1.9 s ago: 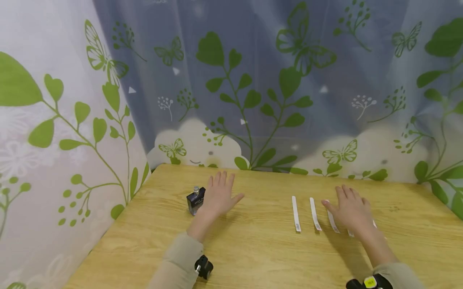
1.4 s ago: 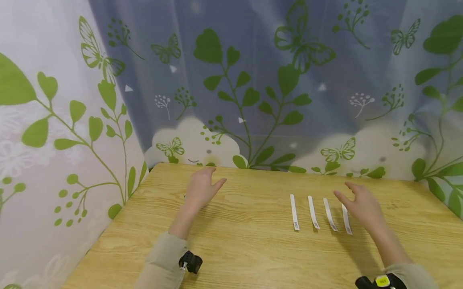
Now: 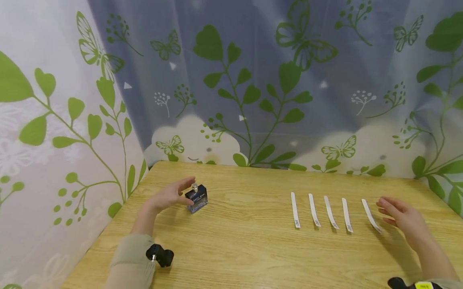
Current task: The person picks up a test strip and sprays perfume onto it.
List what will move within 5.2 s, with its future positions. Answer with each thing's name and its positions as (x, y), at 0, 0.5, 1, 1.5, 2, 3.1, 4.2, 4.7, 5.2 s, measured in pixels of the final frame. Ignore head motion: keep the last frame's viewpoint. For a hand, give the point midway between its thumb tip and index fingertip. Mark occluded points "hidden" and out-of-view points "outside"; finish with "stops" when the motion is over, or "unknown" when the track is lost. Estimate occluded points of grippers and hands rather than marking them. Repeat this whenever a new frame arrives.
dark perfume bottle: (197, 198) (197, 198) (197, 200) (198, 200) (199, 200) (198, 201) (197, 197) (201, 191) (212, 188)
left hand: (197, 187) (196, 193) (197, 191) (199, 193) (202, 191) (202, 192) (201, 186) (205, 180) (216, 177)
right hand: (372, 197) (366, 199) (368, 202) (367, 208) (366, 211) unknown

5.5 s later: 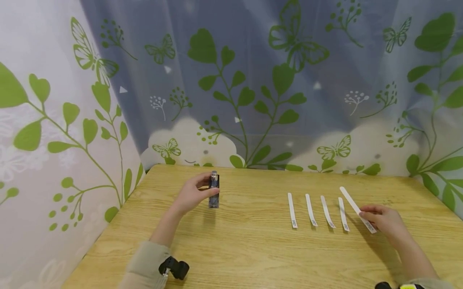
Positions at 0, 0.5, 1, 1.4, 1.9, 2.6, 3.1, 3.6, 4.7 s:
dark perfume bottle: (214, 190) (219, 191) (226, 192) (232, 199) (241, 204) (245, 204) stops
white paper test strip: (357, 210) (353, 210) (337, 208) (325, 208) (312, 209) (301, 208) (294, 209) (291, 214) (285, 215)
left hand: (218, 179) (224, 180) (231, 182) (237, 185) (247, 191) (252, 191) (254, 194) stops
right hand: (352, 208) (347, 208) (332, 207) (320, 205) (309, 206) (299, 207) (292, 207) (289, 211) (283, 213)

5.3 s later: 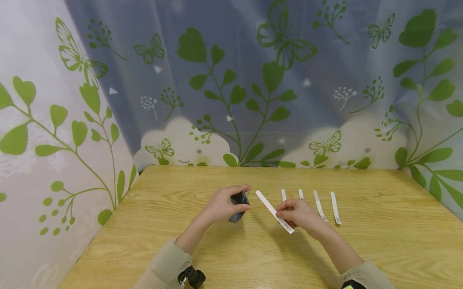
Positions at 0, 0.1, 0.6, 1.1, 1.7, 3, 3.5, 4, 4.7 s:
white paper test strip: (275, 212) (275, 212) (276, 212) (276, 211) (276, 211) (277, 211) (277, 212) (283, 210) (308, 208)
right hand: (273, 210) (273, 210) (273, 210) (274, 210) (275, 210) (275, 209) (275, 210) (280, 208) (304, 206)

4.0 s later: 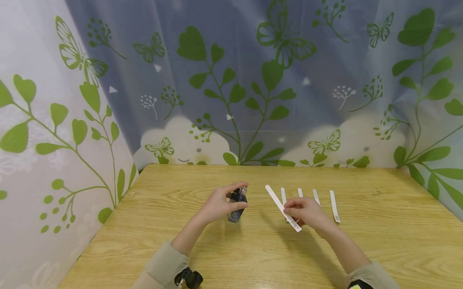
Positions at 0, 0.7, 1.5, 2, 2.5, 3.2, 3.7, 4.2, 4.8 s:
white paper test strip: (283, 208) (307, 203) (338, 196) (350, 193) (359, 194) (361, 203) (360, 206) (360, 201) (360, 201)
right hand: (280, 206) (303, 205) (338, 203) (356, 204) (361, 207) (359, 210) (365, 210) (377, 211) (361, 193)

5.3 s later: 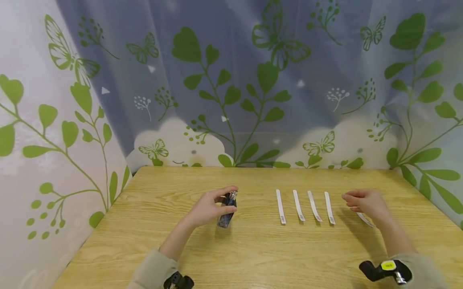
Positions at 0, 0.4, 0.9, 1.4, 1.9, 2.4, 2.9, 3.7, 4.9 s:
white paper test strip: (329, 208) (329, 208) (329, 208) (329, 208) (331, 209) (330, 209) (330, 207) (330, 201) (294, 206)
right hand: (337, 192) (330, 199) (326, 205) (325, 206) (326, 207) (326, 208) (327, 207) (323, 198) (290, 201)

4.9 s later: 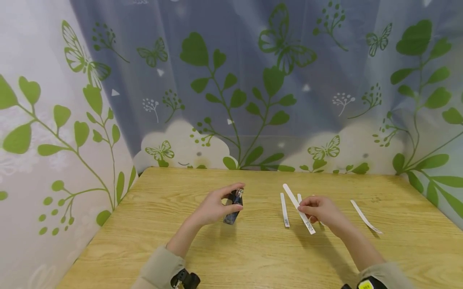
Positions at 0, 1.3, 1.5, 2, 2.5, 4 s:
white paper test strip: (299, 209) (278, 213) stops
left hand: (244, 193) (247, 194) (249, 196) (252, 198) stops
right hand: (294, 204) (275, 208) stops

